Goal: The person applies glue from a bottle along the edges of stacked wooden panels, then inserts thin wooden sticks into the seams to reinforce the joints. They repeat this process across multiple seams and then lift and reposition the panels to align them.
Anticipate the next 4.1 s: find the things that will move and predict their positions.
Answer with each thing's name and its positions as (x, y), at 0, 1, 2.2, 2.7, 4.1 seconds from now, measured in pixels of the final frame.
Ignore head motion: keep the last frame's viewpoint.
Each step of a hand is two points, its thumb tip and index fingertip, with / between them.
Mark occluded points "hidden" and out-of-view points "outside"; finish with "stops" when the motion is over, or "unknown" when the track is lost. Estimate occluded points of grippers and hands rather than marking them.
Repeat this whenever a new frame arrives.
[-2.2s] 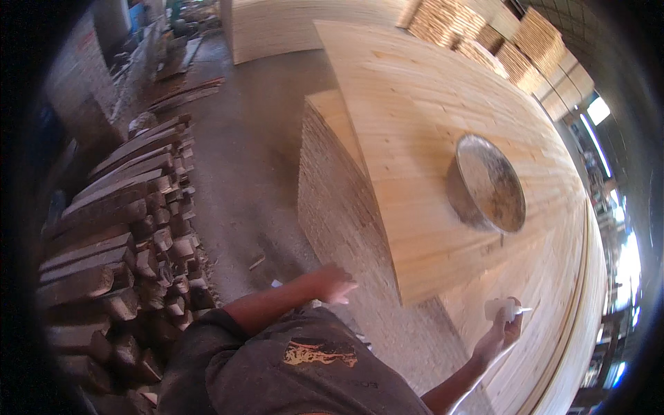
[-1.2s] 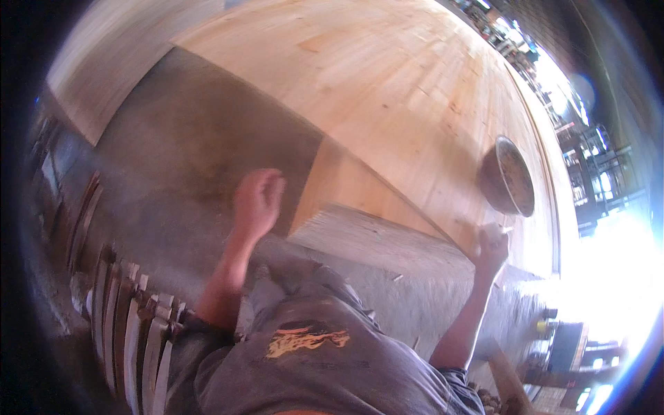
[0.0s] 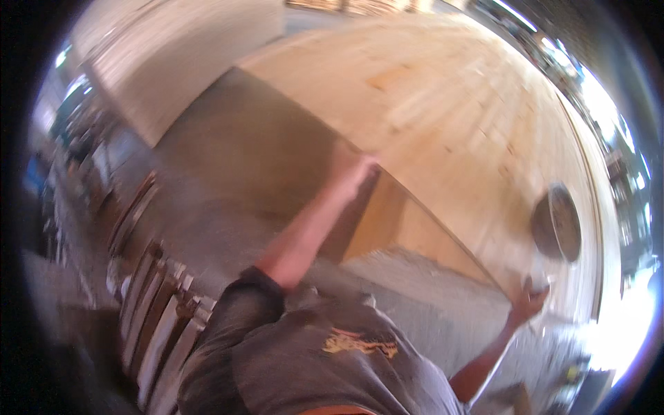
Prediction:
small white plastic glue bottle: (536, 283) (523, 273) (529, 265) (529, 265) (550, 300)
large glued wooden panel: (446, 124) (446, 124) (448, 129) (477, 140) (549, 225)
left hand: (380, 154)/(371, 148) (454, 276)/(472, 247) (264, 57)/(260, 64) (270, 71)/(270, 73) (362, 245)/(354, 241)
right hand: (530, 276)/(546, 279) (541, 283)/(556, 280) (524, 303)/(508, 300) (542, 302)/(528, 305) (554, 314)/(554, 309)

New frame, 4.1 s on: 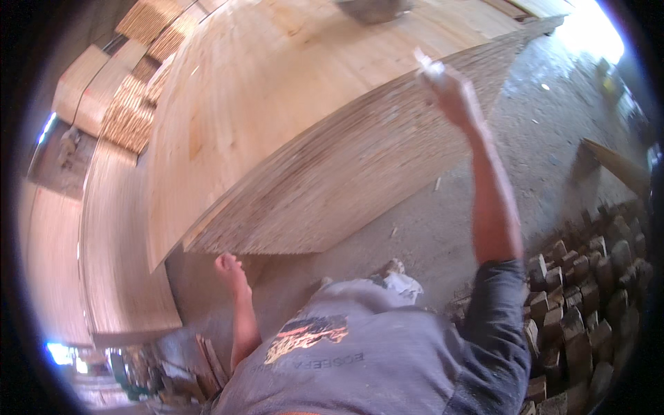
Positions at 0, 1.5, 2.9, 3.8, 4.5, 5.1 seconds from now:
small white plastic glue bottle: (432, 72) (407, 96) (422, 34) (400, 25) (398, 38) (345, 15)
large glued wooden panel: (259, 78) (281, 53) (265, 73) (271, 105) (264, 77) (243, 46)
left hand: (227, 253)/(228, 254) (156, 242)/(152, 244) (204, 187)/(185, 180) (260, 145)/(235, 149) (268, 157)/(239, 148) (241, 106)/(221, 111)
right hand: (425, 78)/(426, 74) (411, 93)/(424, 81) (406, 28)/(412, 20) (388, 28)/(393, 20) (387, 36)/(386, 26) (337, 18)/(338, 12)

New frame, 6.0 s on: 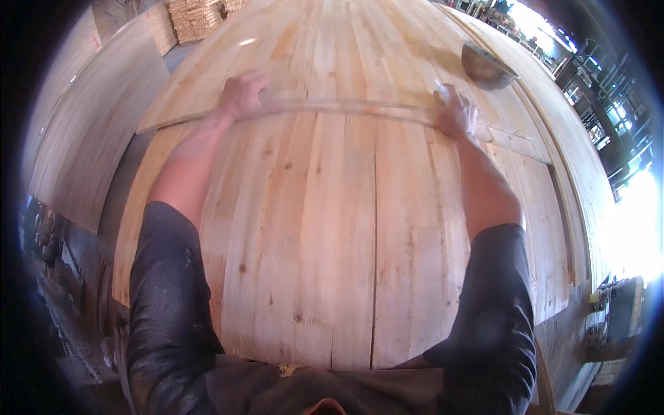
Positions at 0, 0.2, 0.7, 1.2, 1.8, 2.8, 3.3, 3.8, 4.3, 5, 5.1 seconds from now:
small white plastic glue bottle: (443, 92) (451, 84) (500, 202) (488, 172) stops
large glued wooden panel: (327, 47) (329, 29) (232, 41) stops
thin wooden stick: hidden hidden hidden hidden hidden (361, 379) (359, 386) (361, 371) outside (376, 366) (375, 365)
left hand: (283, 105)/(263, 90) (278, 101)/(262, 87) (368, 210)/(398, 185) (374, 164)/(397, 149) (377, 159)/(399, 145) (320, 328)/(343, 288) (337, 325)/(364, 288) (334, 317)/(365, 298) outside (363, 405)/(365, 407) (358, 405)/(360, 407)
right hand: (435, 94)/(441, 89) (436, 86)/(446, 91) (474, 202)/(483, 205) outside unknown

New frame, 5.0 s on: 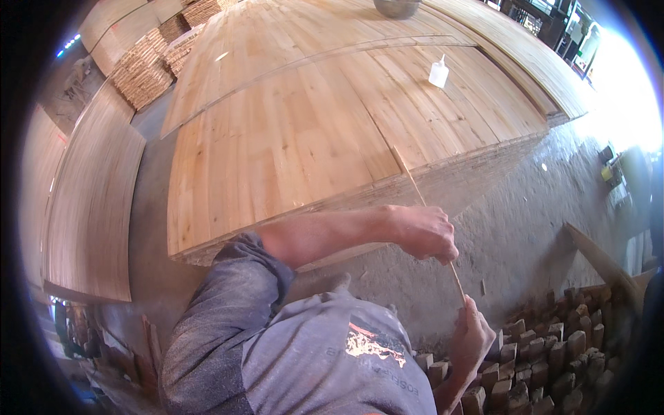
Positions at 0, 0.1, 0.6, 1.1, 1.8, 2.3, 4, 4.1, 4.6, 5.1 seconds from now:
thin wooden stick: (427, 213) (427, 212) (405, 181) (393, 155) (393, 161) (395, 162) (495, 261) (447, 233) (414, 201) (428, 209)
left hand: (436, 254)/(438, 257) (432, 259)/(435, 261) (407, 178)/(416, 145) (370, 138)/(374, 114) (370, 137)/(372, 114) (372, 133)/(373, 112) (383, 178)/(392, 155) (385, 180)/(392, 157) (386, 179)/(393, 157) (389, 182)/(400, 158)
right hand: (464, 311)/(469, 299) (463, 313)/(464, 303) (422, 228)/(420, 222) (416, 201)/(412, 197) (417, 178)/(415, 181) (410, 195)/(409, 197) (488, 322)/(495, 309) (457, 293)/(460, 281) (434, 266)/(436, 257) (442, 257)/(442, 251)

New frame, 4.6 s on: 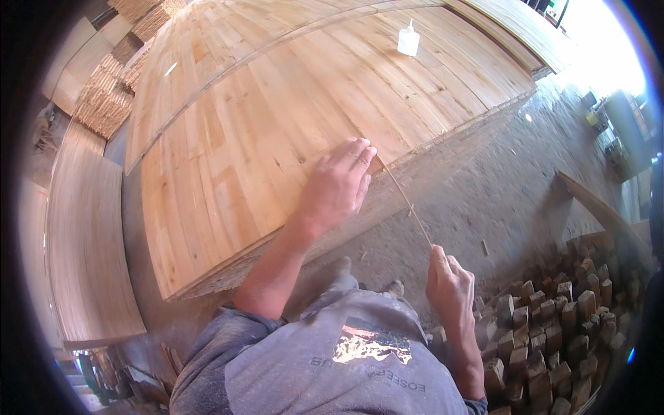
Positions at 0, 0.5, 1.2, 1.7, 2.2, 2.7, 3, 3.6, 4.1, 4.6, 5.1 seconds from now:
thin wooden stick: (403, 195) (419, 201) (442, 232) (395, 182) (390, 175) (386, 168) (388, 171) (387, 174) (372, 236) hidden hidden
left hand: (366, 176)/(370, 149) (370, 179)/(378, 149) (380, 275)/(376, 271) (365, 184)/(377, 145) (368, 184)/(378, 141) (374, 185)/(376, 144) (374, 184)/(378, 147) (374, 178)/(377, 145) (358, 173)/(363, 158) (344, 166)/(356, 146) (391, 173)/(378, 161)
right hand: (434, 261)/(435, 251) (441, 252)/(441, 246) (456, 274)/(455, 282) (423, 237)/(426, 240) (418, 227)/(420, 227) (402, 197)/(407, 202) (408, 208)/(410, 208) (400, 193)/(396, 189) (391, 250)/(389, 247) unknown

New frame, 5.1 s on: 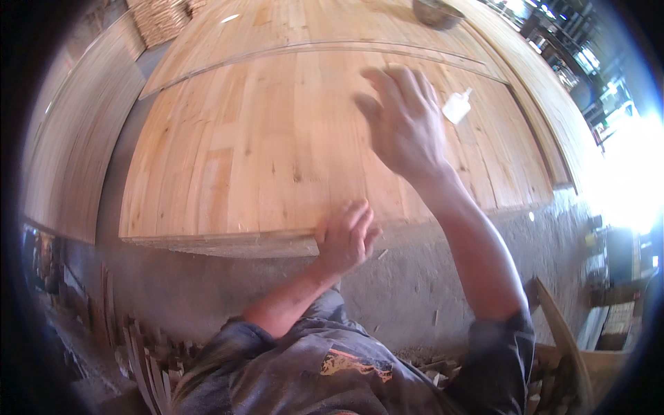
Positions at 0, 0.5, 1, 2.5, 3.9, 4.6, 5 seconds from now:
metal bowl of wood filler: (437, 13) (437, 13) (440, 7) (523, 130) (527, 136) stops
left hand: (376, 228)/(370, 212) (378, 228)/(372, 218) (362, 223)/(360, 225) (367, 217)/(364, 212) (373, 225)/(367, 220) (371, 226)/(366, 224) (376, 234)/(360, 228)
right hand: (363, 119)/(372, 99) (311, 145)/(316, 128) (433, 12)/(433, 6) (510, 143)/(510, 143) (336, 111)/(330, 83) (333, 81)/(333, 64) (381, 236)/(357, 193)

